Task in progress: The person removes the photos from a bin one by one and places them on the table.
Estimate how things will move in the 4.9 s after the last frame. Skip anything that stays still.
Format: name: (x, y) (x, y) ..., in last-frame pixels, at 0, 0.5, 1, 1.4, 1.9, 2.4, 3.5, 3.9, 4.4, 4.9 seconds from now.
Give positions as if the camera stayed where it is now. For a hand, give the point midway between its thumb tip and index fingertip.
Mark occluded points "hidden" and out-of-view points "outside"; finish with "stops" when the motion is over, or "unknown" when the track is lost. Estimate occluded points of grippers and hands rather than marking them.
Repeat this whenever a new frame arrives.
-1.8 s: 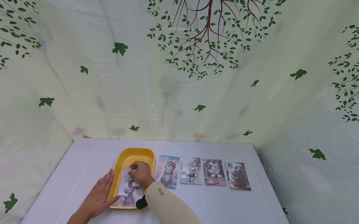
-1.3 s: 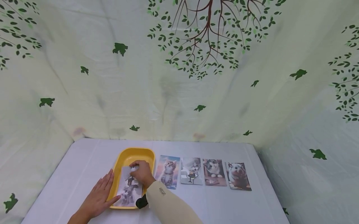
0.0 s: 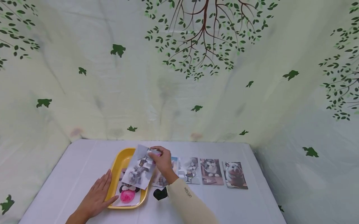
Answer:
pale gray cartoon animal photo: (141, 167) (158, 172) (170, 186) (168, 198) (165, 207) (161, 210) (158, 212) stops
right hand: (144, 151) (162, 155) (172, 168) (168, 178) (163, 187) (159, 191) (147, 178) (126, 169) (122, 172) (124, 174)

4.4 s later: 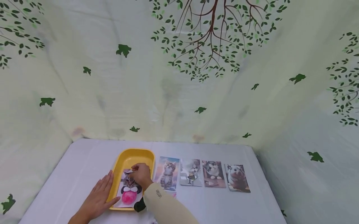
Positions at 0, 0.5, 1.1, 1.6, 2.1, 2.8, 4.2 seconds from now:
photo of tabby cat with pink ball: (131, 189) (130, 188) (129, 190) (129, 190) (128, 189) (133, 182) (176, 190)
right hand: (124, 172) (126, 174) (124, 174) (122, 171) (122, 173) (130, 165) (172, 171)

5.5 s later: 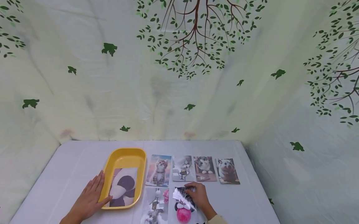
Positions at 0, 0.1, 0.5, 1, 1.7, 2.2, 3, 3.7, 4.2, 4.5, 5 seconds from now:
mauve photo of gray and white figure: (123, 187) (123, 187) (123, 187) (123, 187) (123, 187) (121, 178) (120, 177) (124, 170) (137, 168) (153, 176) (180, 186)
right hand: (179, 188) (179, 189) (178, 190) (157, 178) (113, 168) (117, 170) (116, 171) (123, 159) (139, 153) (152, 158) (177, 168)

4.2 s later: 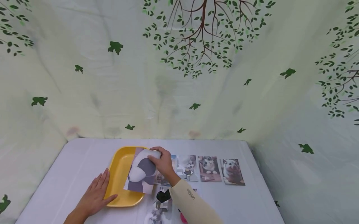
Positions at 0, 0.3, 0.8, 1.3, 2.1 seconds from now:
mauve photo of gray and white figure: (142, 170) (158, 176) (185, 186) (209, 198) (217, 208)
right hand: (143, 152) (156, 157) (181, 167) (204, 179) (208, 189)

